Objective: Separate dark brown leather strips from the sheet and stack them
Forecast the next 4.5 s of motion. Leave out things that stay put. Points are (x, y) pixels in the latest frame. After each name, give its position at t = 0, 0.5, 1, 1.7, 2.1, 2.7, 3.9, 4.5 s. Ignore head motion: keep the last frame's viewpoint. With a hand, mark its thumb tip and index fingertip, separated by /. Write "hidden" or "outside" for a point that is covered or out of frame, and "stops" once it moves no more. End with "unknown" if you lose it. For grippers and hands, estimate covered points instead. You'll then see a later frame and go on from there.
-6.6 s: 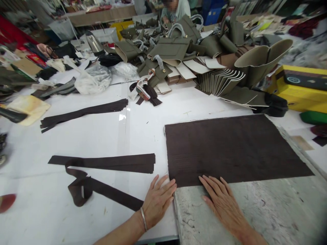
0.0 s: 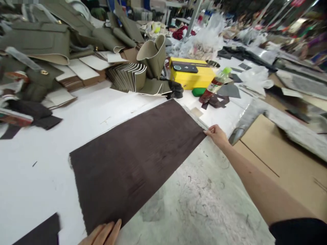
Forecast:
right hand: (204, 131)/(208, 130) (206, 130)/(203, 130) (176, 201)/(165, 186) (140, 225)/(127, 216) outside outside outside outside

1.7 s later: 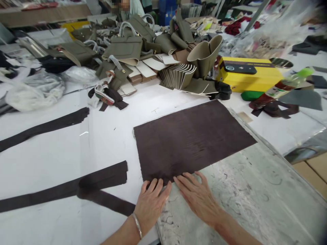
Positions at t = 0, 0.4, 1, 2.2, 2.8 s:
dark brown leather strip: (89, 191) (88, 197) (90, 198) (67, 205) (61, 207)
left hand: (166, 195)/(172, 182) (119, 206)/(127, 192) (112, 230)/(115, 226) (10, 217)/(26, 203) outside/(12, 206)
right hand: (183, 188)/(174, 179) (163, 211)/(156, 201) (119, 228)/(118, 218) (109, 181)/(110, 171) (81, 193)/(79, 188)

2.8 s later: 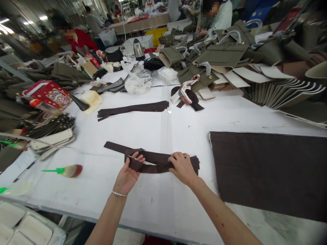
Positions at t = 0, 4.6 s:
dark brown leather strip: (150, 168) (318, 223)
left hand: (130, 159)/(136, 153) (235, 197)/(228, 201)

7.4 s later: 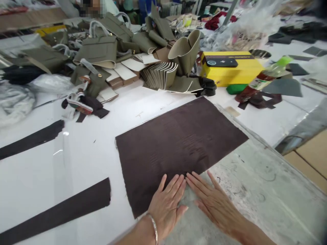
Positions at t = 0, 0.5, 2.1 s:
left hand: (188, 208)/(187, 182) (158, 238)/(154, 201) outside
right hand: (194, 200)/(186, 181) (193, 202)/(184, 181) outside

